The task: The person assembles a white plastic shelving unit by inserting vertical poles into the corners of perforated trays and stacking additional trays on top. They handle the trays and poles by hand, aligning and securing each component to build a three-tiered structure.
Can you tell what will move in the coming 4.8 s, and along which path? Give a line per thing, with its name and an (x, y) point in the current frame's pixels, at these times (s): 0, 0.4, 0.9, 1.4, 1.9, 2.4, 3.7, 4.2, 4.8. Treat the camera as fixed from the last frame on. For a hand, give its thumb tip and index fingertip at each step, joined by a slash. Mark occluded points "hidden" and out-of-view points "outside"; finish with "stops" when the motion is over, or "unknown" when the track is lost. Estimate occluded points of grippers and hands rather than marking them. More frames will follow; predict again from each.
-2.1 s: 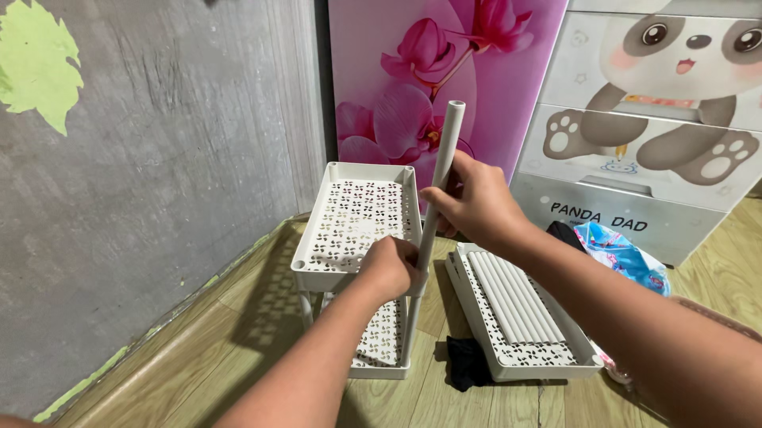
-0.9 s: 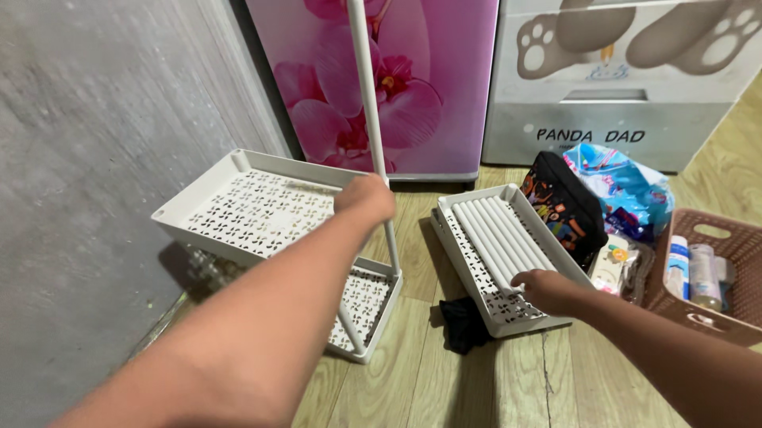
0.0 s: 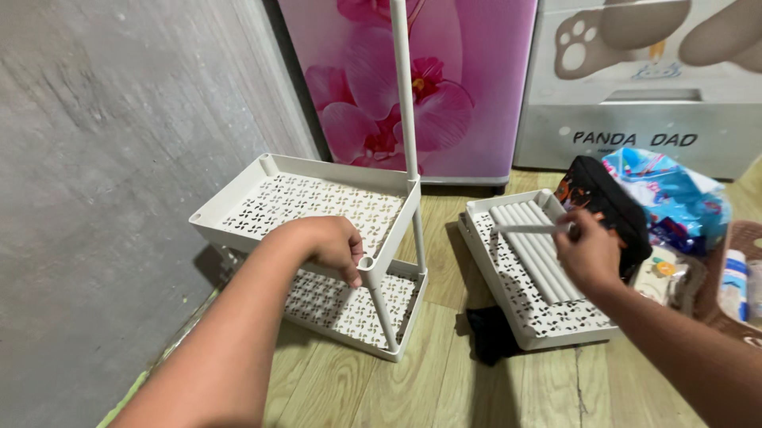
white two-tier shelving unit: (321, 244) (308, 242) (308, 247) (298, 254) (293, 254) (291, 257) (277, 260) (286, 263) (277, 256)
white plastic pole: (405, 86) (382, 74) (366, 80) stops
white plastic pole: (531, 229) (581, 157) (488, 128) (439, 108) (394, 120) (388, 120) (390, 108) (393, 122) (392, 122)
left hand: (355, 288)/(351, 268) (406, 232)/(396, 230) (397, 230)/(402, 201) (398, 231)/(404, 211) (391, 242)/(401, 221) (388, 242)/(399, 223) (401, 180)/(395, 189) (409, 192)/(400, 193) (403, 192)/(397, 193)
right hand: (557, 233)/(560, 224) (683, 112)/(675, 123) (549, 34)/(545, 53) (429, 121)/(428, 118) (388, 136)/(390, 127) (378, 136)/(384, 126) (375, 146)/(382, 129) outside/(374, 41) (343, 3)/(381, 40)

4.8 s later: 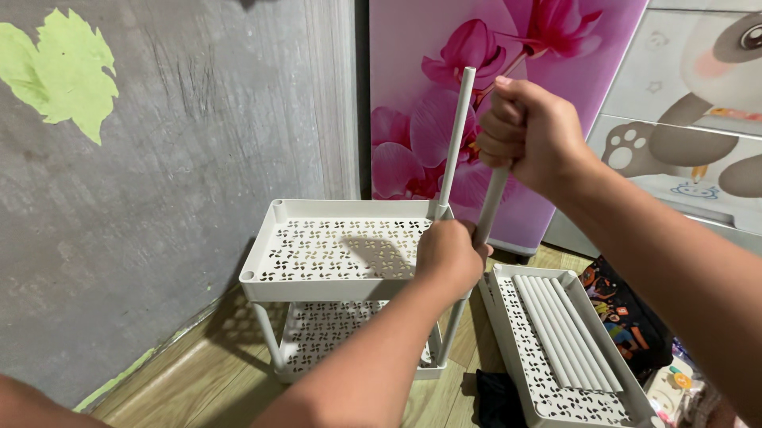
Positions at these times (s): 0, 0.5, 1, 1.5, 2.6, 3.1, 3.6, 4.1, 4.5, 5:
white two-tier shelving unit: (351, 279) (352, 279) (348, 282) (349, 274) (357, 273) (356, 273) (357, 273) (364, 266) (402, 267) (383, 270)
white plastic pole: (457, 137) (457, 137) (457, 137) (457, 137) (457, 137) (457, 137) (457, 137) (444, 122) (404, 115) (408, 115)
white plastic pole: (497, 184) (490, 187) (493, 188) (492, 187) (499, 176) (498, 179) (499, 187) (490, 163) (482, 136) (494, 135)
left hand: (489, 249)/(479, 248) (488, 248)/(476, 252) (506, 194)/(504, 227) (506, 218)/(493, 231) (506, 178)/(504, 201) (510, 191)/(508, 209) (512, 193)/(503, 211) (497, 165)/(494, 181) (484, 161)/(477, 160) (439, 267)/(424, 257)
right hand: (502, 82)/(527, 119) (493, 87)/(512, 124) (496, 90)/(517, 125) (499, 94)/(516, 130) (530, 46)/(512, 113) (497, 60)/(522, 109) (561, 85)/(505, 121) (562, 280)/(555, 275) (565, 374)/(560, 357) (567, 398)/(548, 373)

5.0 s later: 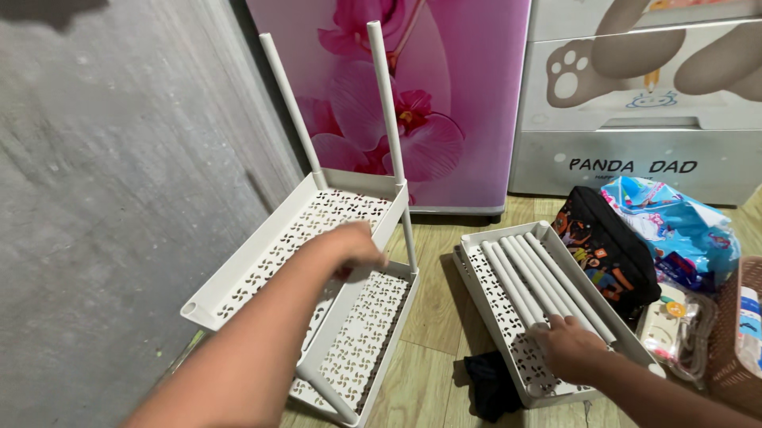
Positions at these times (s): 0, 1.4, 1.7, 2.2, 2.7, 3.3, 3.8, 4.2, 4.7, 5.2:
white two-tier shelving unit: (319, 283) (314, 287) (308, 292) (282, 317) (283, 304) (291, 292) (289, 300) (306, 293) (299, 295) (295, 299)
white plastic pole: (290, 103) (167, 133) stops
white plastic pole: (387, 102) (287, 100) stops
white plastic pole: (512, 289) (450, 194) (394, 200) (329, 213) (297, 210) (324, 204) (324, 210) (331, 217) (324, 212) (331, 212)
left hand: (379, 262)/(364, 253) (364, 276)/(367, 261) (364, 285)/(368, 261) (391, 220)/(383, 194) (382, 190)/(383, 205) (386, 192)/(389, 222) (405, 207)/(382, 227) (372, 321)/(343, 256) (345, 318)/(320, 266) (340, 318)/(319, 266)
right hand: (551, 355)/(529, 332) (516, 86)/(503, 115) (434, 74)/(433, 98) (330, 23)/(318, 95) (274, 63)/(307, 120) (307, 82)/(331, 131) (313, 66)/(310, 148) (365, 215)/(351, 217) (346, 219)/(352, 212) (350, 231)/(351, 219)

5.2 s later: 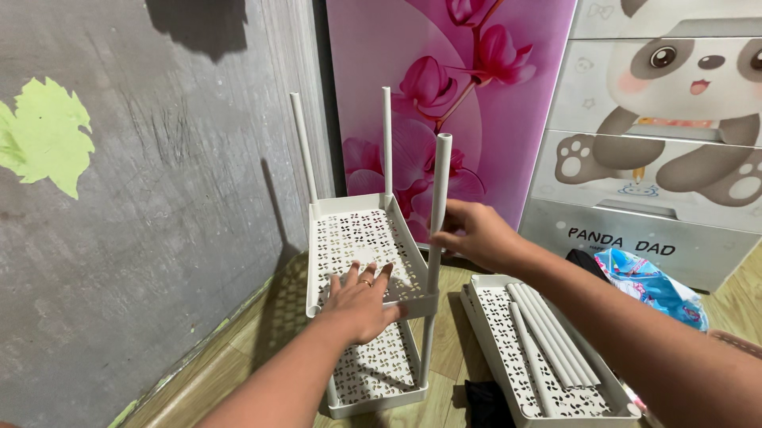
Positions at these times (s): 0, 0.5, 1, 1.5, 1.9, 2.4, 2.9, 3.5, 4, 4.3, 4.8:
white two-tier shelving unit: (367, 288) (367, 288) (366, 285) (351, 286) (354, 282) (356, 281) (353, 276) (354, 280) (332, 290) (332, 293) (338, 290)
white plastic pole: (304, 147) (304, 147) (304, 147) (256, 160) (254, 176) (262, 187) (268, 181) (200, 196) stops
white plastic pole: (388, 140) (388, 140) (388, 140) (341, 141) (332, 149) (330, 154) (335, 149) (270, 153) stops
white plastic pole: (438, 214) (439, 212) (441, 210) (446, 188) (454, 171) (452, 162) (450, 161) (436, 160) stops
white plastic pole: (530, 358) (530, 358) (530, 358) (530, 358) (530, 358) (544, 345) (555, 319) (580, 221) (495, 212) (480, 219) (432, 211)
left hand: (404, 307)/(387, 266) (401, 306)/(387, 261) (401, 306)/(385, 261) (418, 289)/(390, 255) (438, 275)/(413, 244) (443, 260)/(418, 242) (435, 268)/(410, 246) (413, 289)/(407, 279) (424, 305)/(411, 296) (429, 310)/(412, 297) (430, 316)/(416, 303)
right hand: (432, 236)/(431, 229) (431, 242)/(434, 236) (430, 243)/(438, 236) (543, 305)/(539, 306) (565, 390)/(555, 376) (555, 377)/(539, 356) (556, 294)/(558, 295) (572, 223)/(564, 227) (488, 212)/(485, 213) (468, 227)/(469, 226) (424, 233)/(428, 222)

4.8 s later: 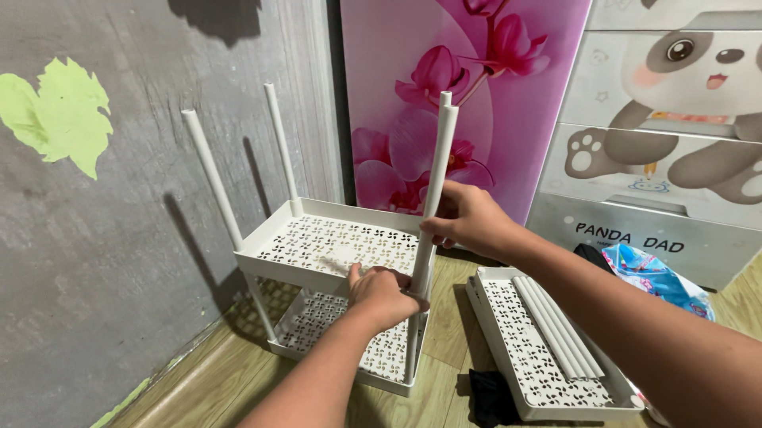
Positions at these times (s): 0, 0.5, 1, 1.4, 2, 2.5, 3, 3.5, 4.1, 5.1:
white two-tier shelving unit: (339, 277) (337, 276) (339, 277) (337, 277) (337, 277) (337, 277) (338, 275) (315, 268) (317, 274) (317, 274)
white plastic pole: (214, 180) (214, 180) (214, 180) (214, 180) (214, 180) (214, 180) (230, 198) (232, 222) (239, 243) (239, 243)
white plastic pole: (281, 143) (281, 143) (281, 143) (281, 143) (281, 143) (281, 143) (265, 152) (247, 167) (253, 181) (253, 181)
white plastic pole: (438, 155) (438, 155) (438, 155) (438, 155) (438, 155) (438, 155) (421, 139) (391, 137) stops
white plastic pole: (433, 202) (418, 203) (416, 208) (416, 211) (419, 215) (429, 205) (445, 180) (424, 167) stops
white perforated tray: (552, 341) (552, 341) (552, 341) (552, 341) (552, 341) (552, 341) (552, 341) (552, 341) (543, 339) (512, 293)
bunch of white plastic poles: (557, 327) (557, 327) (557, 327) (557, 327) (557, 327) (557, 327) (557, 327) (557, 327) (557, 327) (523, 278)
left hand: (428, 305)/(414, 292) (423, 286)/(418, 284) (422, 293)/(417, 291) (420, 293)/(417, 291) (420, 291)/(415, 288) (428, 283)/(416, 294) (441, 253)/(431, 257) (424, 237)/(415, 240) (452, 283)/(456, 263) (494, 321)/(483, 327)
right hand: (424, 224)/(429, 213) (425, 185)/(416, 178) (415, 198)/(414, 194) (413, 206)/(418, 194) (410, 210)/(422, 192) (445, 255)/(446, 244) (507, 278)/(505, 272) (589, 336)/(591, 334) (608, 383)/(617, 378) (581, 338)/(568, 342)

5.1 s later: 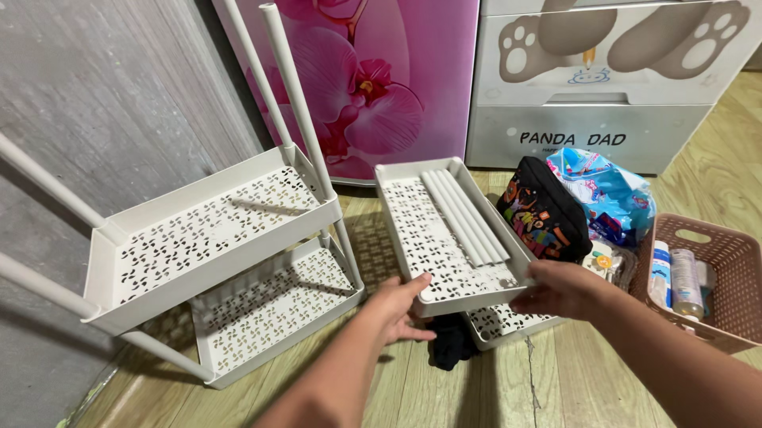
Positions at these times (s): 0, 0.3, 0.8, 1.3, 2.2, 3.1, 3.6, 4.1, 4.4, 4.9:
white perforated tray: (452, 235) (434, 234) (421, 250) (421, 250) (440, 260) (448, 267) (459, 274) stops
white perforated tray: (506, 307) (506, 307) (506, 271) (501, 262) (589, 187) (548, 192) (553, 164) outside hidden hidden
bunch of white plastic poles: (463, 216) (441, 217) (431, 231) (434, 233) (448, 245) (452, 248) (460, 253) stops
left hand: (429, 275)/(423, 281) (403, 271)/(407, 275) (384, 294)/(388, 292) (378, 294)/(382, 293) (412, 295)/(415, 299) (459, 294)/(455, 303) (475, 211)/(464, 219) (450, 121)/(398, 117) (410, 76)/(388, 70) (247, 9)/(251, 56)
right hand: (527, 269)/(517, 275) (536, 245)/(524, 262) (539, 314)/(538, 329) (533, 299)/(532, 308) (621, 246)/(619, 247) (575, 256)/(570, 260) (586, 246)/(586, 251) (576, 158)/(576, 167) (576, 78)/(560, 100) outside/(455, 30)

